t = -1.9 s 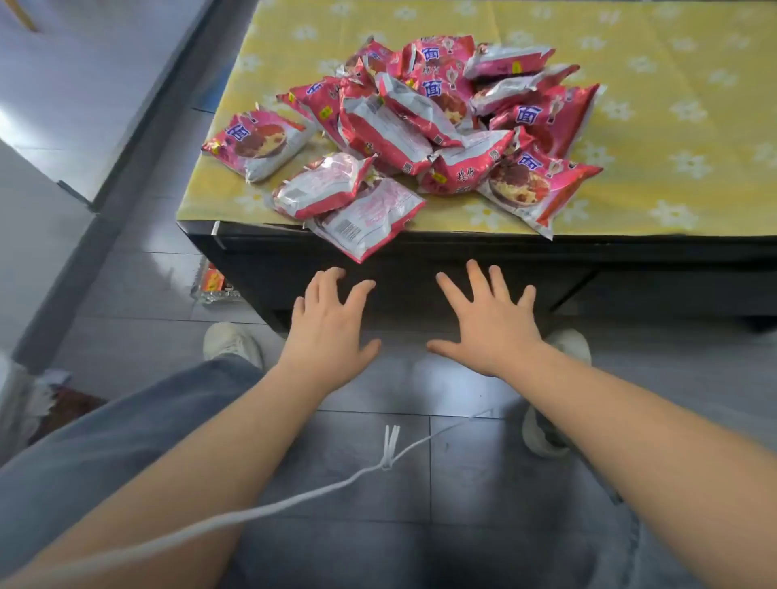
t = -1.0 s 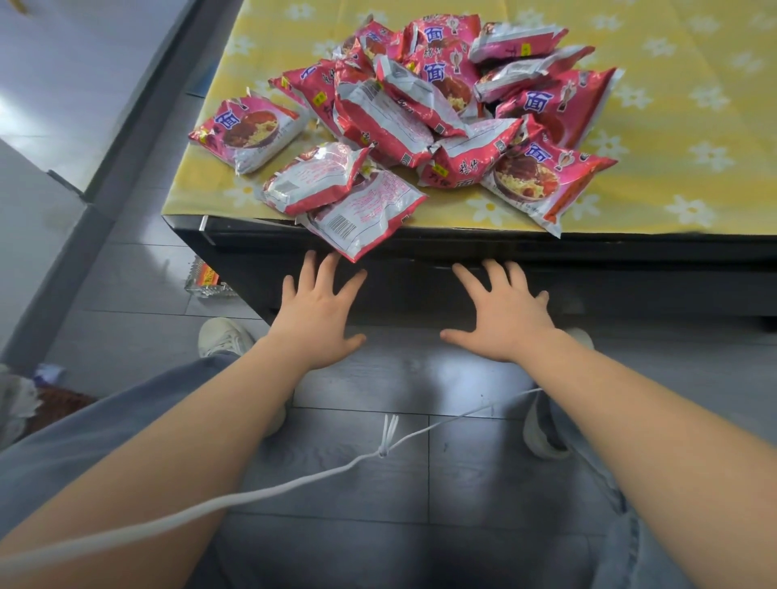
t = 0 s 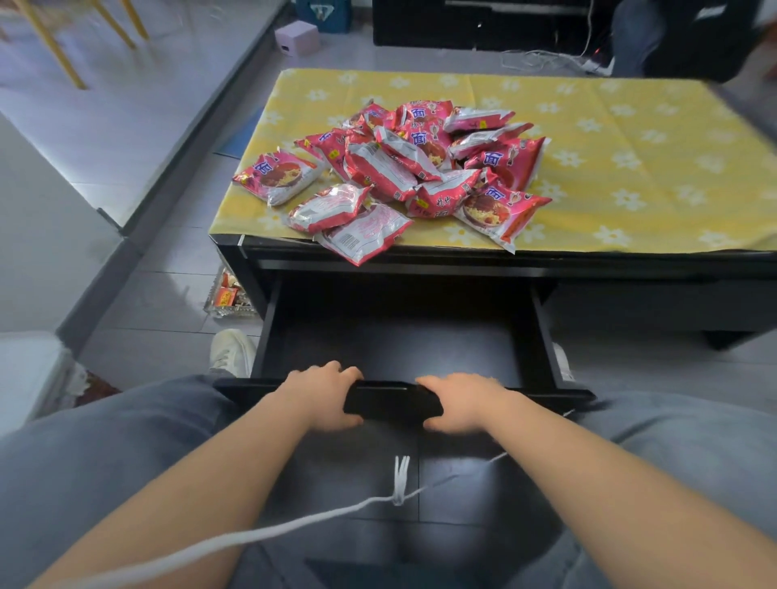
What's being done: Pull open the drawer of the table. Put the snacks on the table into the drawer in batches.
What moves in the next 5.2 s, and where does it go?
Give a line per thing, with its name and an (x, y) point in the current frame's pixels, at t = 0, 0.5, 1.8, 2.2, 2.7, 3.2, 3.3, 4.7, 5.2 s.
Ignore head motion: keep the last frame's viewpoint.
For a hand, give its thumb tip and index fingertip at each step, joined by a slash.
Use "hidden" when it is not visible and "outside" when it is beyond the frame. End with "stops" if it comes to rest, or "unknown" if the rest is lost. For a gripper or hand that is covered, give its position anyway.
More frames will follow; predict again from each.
black table drawer: (401, 346) (403, 384) (408, 372) stops
pink noodle snack packet: (328, 208) (328, 208) (328, 208) (344, 198) (339, 198) (339, 264) (341, 275) (347, 381) (292, 422)
pink noodle snack packet: (367, 233) (367, 233) (367, 233) (361, 239) (365, 229) (407, 270) (409, 280) (367, 393) (318, 416)
left hand: (361, 421)/(358, 380) (365, 505)/(377, 453) (347, 262)/(355, 234) (330, 239)/(338, 188) (313, 219)/(326, 186) (324, 268)/(347, 250) (326, 273)/(346, 256) (356, 375)/(341, 359) (301, 377)/(292, 363)
right hand: (424, 424)/(416, 379) (432, 508)/(417, 460) (389, 284)/(388, 234) (366, 263)/(361, 215) (380, 239)/(378, 213) (417, 250)/(402, 261) (416, 268)/(404, 273) (361, 397)/(358, 359) (316, 446)/(316, 367)

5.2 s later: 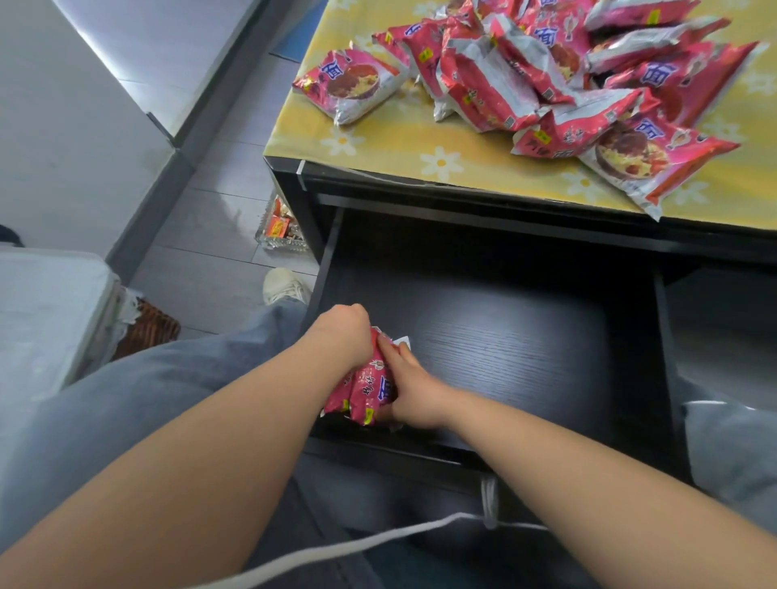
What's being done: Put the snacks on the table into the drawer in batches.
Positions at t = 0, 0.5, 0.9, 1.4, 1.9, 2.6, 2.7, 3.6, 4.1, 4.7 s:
pink noodle snack packet: (371, 383) (340, 385) (352, 394) (352, 394) (352, 394) (352, 394) (352, 394) (352, 394) (352, 394) hidden
pink noodle snack packet: (577, 123) (577, 123) (577, 123) (577, 123) (600, 124) (583, 129) (559, 161) (411, 328) (368, 388) (349, 395)
pink noodle snack packet: (649, 158) (649, 158) (649, 158) (649, 158) (631, 162) (617, 212) (591, 226) (442, 332) (396, 378) (369, 381)
left hand: (357, 340)/(348, 322) (339, 327)/(327, 298) (383, 315)/(369, 288) (522, 200)/(530, 156) (573, 155)/(583, 94) (566, 156)/(552, 130) (548, 162)/(532, 145) (439, 314)/(432, 328) (385, 350)/(373, 350) (372, 337)/(358, 309)
right hand: (369, 418)/(374, 329) (320, 410)/(338, 326) (404, 348)/(416, 274) (600, 187)/(618, 133) (617, 185)/(673, 151) (647, 225)/(634, 182) (644, 232)/(607, 192) (458, 330)/(455, 298) (394, 414)/(393, 334) (369, 424)/(384, 324)

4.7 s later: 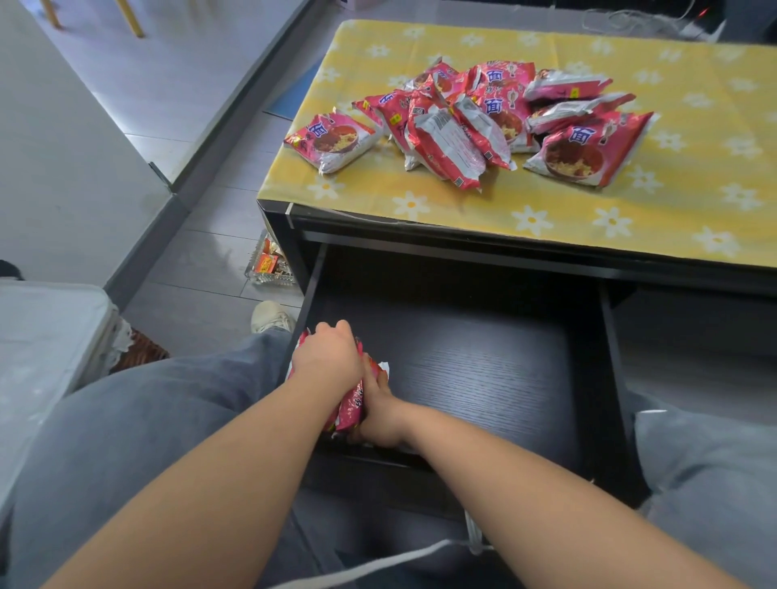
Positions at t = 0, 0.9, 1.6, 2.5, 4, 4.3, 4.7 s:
pink noodle snack packet: (333, 413) (349, 387) stops
pink noodle snack packet: (446, 146) (446, 146) (445, 141) (433, 185) (404, 375) (407, 391) (407, 401)
pink noodle snack packet: (483, 131) (483, 131) (485, 128) (509, 204) (432, 369) (423, 389) (423, 406)
left hand: (353, 357)/(341, 331) (432, 270)/(426, 233) (466, 164)/(447, 166) (440, 189)/(429, 191) (430, 378)/(414, 355) (432, 394)/(395, 369) (407, 379)/(394, 359)
right hand: (351, 440)/(364, 345) (477, 265)/(481, 238) (484, 176)/(493, 151) (539, 207)/(525, 209) (442, 361)/(436, 308) (430, 384)/(425, 386) (413, 380)/(413, 380)

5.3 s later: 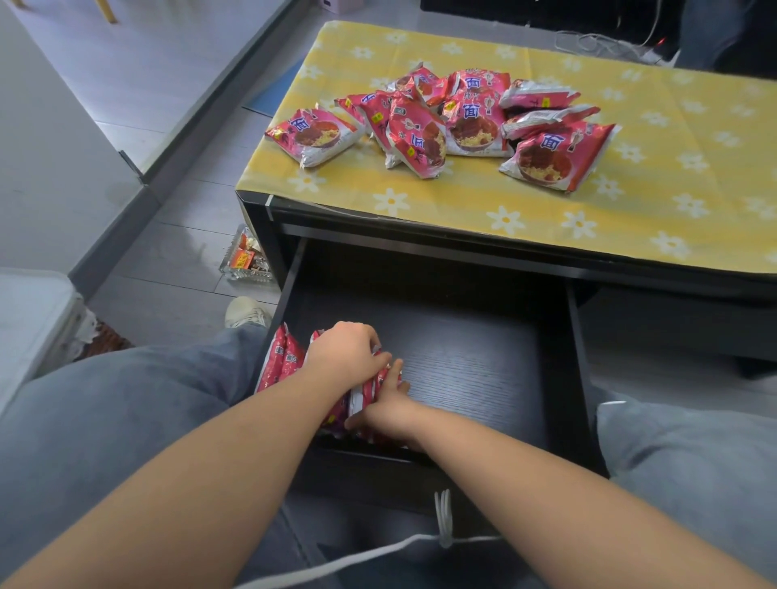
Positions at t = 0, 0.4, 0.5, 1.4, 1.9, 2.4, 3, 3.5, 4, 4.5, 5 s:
pink noodle snack packet: (393, 131) (393, 131) (393, 131) (393, 131) (393, 131) (397, 116) (404, 169) (410, 294) (412, 383) (413, 393) (419, 396)
pink noodle snack packet: (416, 136) (416, 136) (416, 136) (416, 136) (416, 136) (422, 121) (433, 163) (444, 290) (434, 391) (430, 398) (435, 400)
left hand: (386, 349)/(375, 348) (374, 341)/(373, 351) (369, 333)/(373, 340) (413, 210)/(410, 186) (383, 140)/(364, 124) (398, 113)/(393, 125) (408, 174)/(412, 178) (430, 293)/(416, 270) (419, 378)/(424, 369) (424, 381)/(417, 359) (430, 383)/(436, 366)
right hand: (344, 424)/(403, 356) (348, 426)/(402, 358) (349, 424)/(402, 357) (437, 218)/(450, 185) (393, 169)/(421, 119) (415, 147)/(437, 119) (432, 199)/(430, 147) (453, 301)/(453, 271) (429, 423)/(432, 351) (407, 380)/(429, 350) (404, 398)/(432, 352)

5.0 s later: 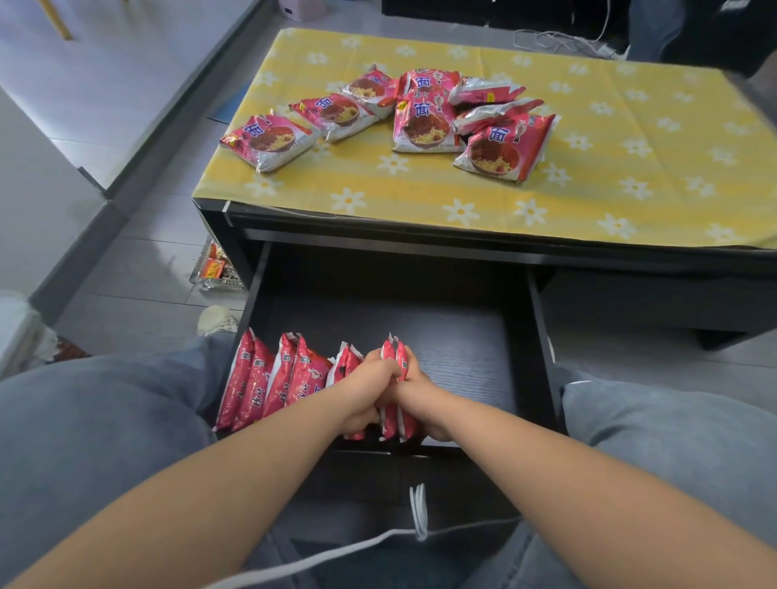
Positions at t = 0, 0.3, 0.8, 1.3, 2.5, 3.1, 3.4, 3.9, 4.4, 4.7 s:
pink noodle snack packet: (505, 146) (505, 146) (505, 146) (505, 146) (505, 146) (506, 142) (504, 143) (448, 152) (412, 151) (400, 158)
pink noodle snack packet: (495, 115) (495, 115) (495, 115) (495, 115) (495, 115) (495, 115) (495, 115) (500, 116) (494, 123) (486, 142)
left hand: (394, 374)/(401, 358) (385, 359)/(375, 353) (351, 363)/(323, 356) (349, 380)/(313, 373) (391, 234)/(389, 199) (471, 157)/(464, 131) (487, 152)/(462, 132) (457, 145)/(434, 147) (400, 131)/(401, 136) (391, 147)/(385, 142)
right hand: (371, 390)/(399, 345) (364, 387)/(395, 348) (346, 398)/(400, 355) (347, 407)/(401, 356) (416, 222)/(434, 170) (500, 160)/(563, 123) (490, 163)/(544, 127) (497, 116)/(514, 100) (497, 123)/(493, 128) (501, 138)/(500, 122)

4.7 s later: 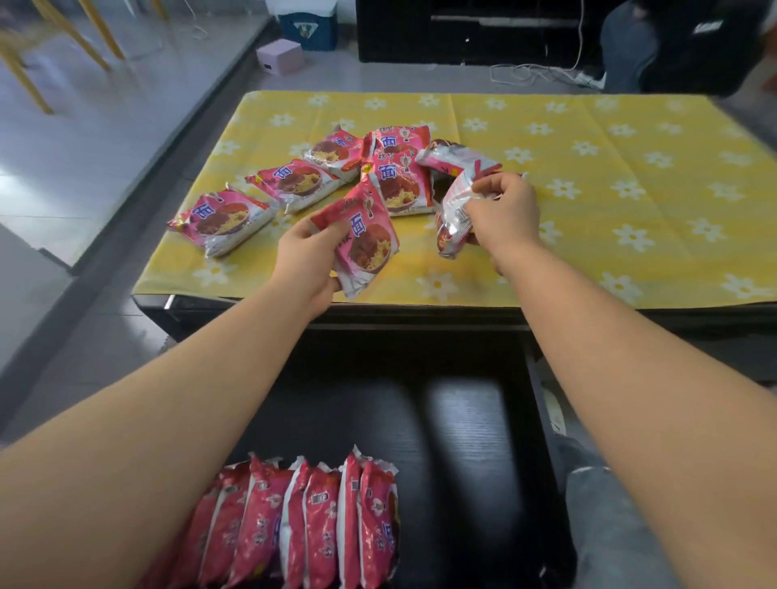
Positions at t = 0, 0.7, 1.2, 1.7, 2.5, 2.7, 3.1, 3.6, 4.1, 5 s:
pink noodle snack packet: (361, 237) (320, 312) (259, 347) (272, 386) (254, 367) (254, 364) (251, 366) (239, 420) stops
pink noodle snack packet: (459, 209) (334, 271) (294, 340) (295, 379) (261, 379) (262, 377) (258, 377) (260, 425) stops
pink noodle snack packet: (221, 220) (221, 220) (221, 220) (221, 220) (221, 220) (221, 220) (221, 220) (221, 220) (221, 220) (228, 253)
pink noodle snack packet: (294, 183) (294, 183) (294, 183) (294, 183) (294, 183) (294, 183) (294, 183) (294, 183) (294, 183) (286, 201)
left hand: (348, 226)/(343, 220) (291, 292)/(303, 273) (229, 365)/(211, 358) (260, 366)/(264, 350) (243, 376)/(222, 364) (243, 379)/(223, 359) (237, 385)/(216, 358) (236, 372)/(227, 322) (247, 250)/(246, 217) (247, 242)/(198, 238)
right hand: (474, 207)/(470, 190) (344, 307)/(334, 247) (284, 374)/(298, 331) (275, 410)/(293, 364) (206, 431)/(245, 370) (196, 428)/(234, 381) (199, 436)/(248, 371) (257, 389)/(263, 325) (299, 248)/(291, 211) (288, 220)/(299, 209)

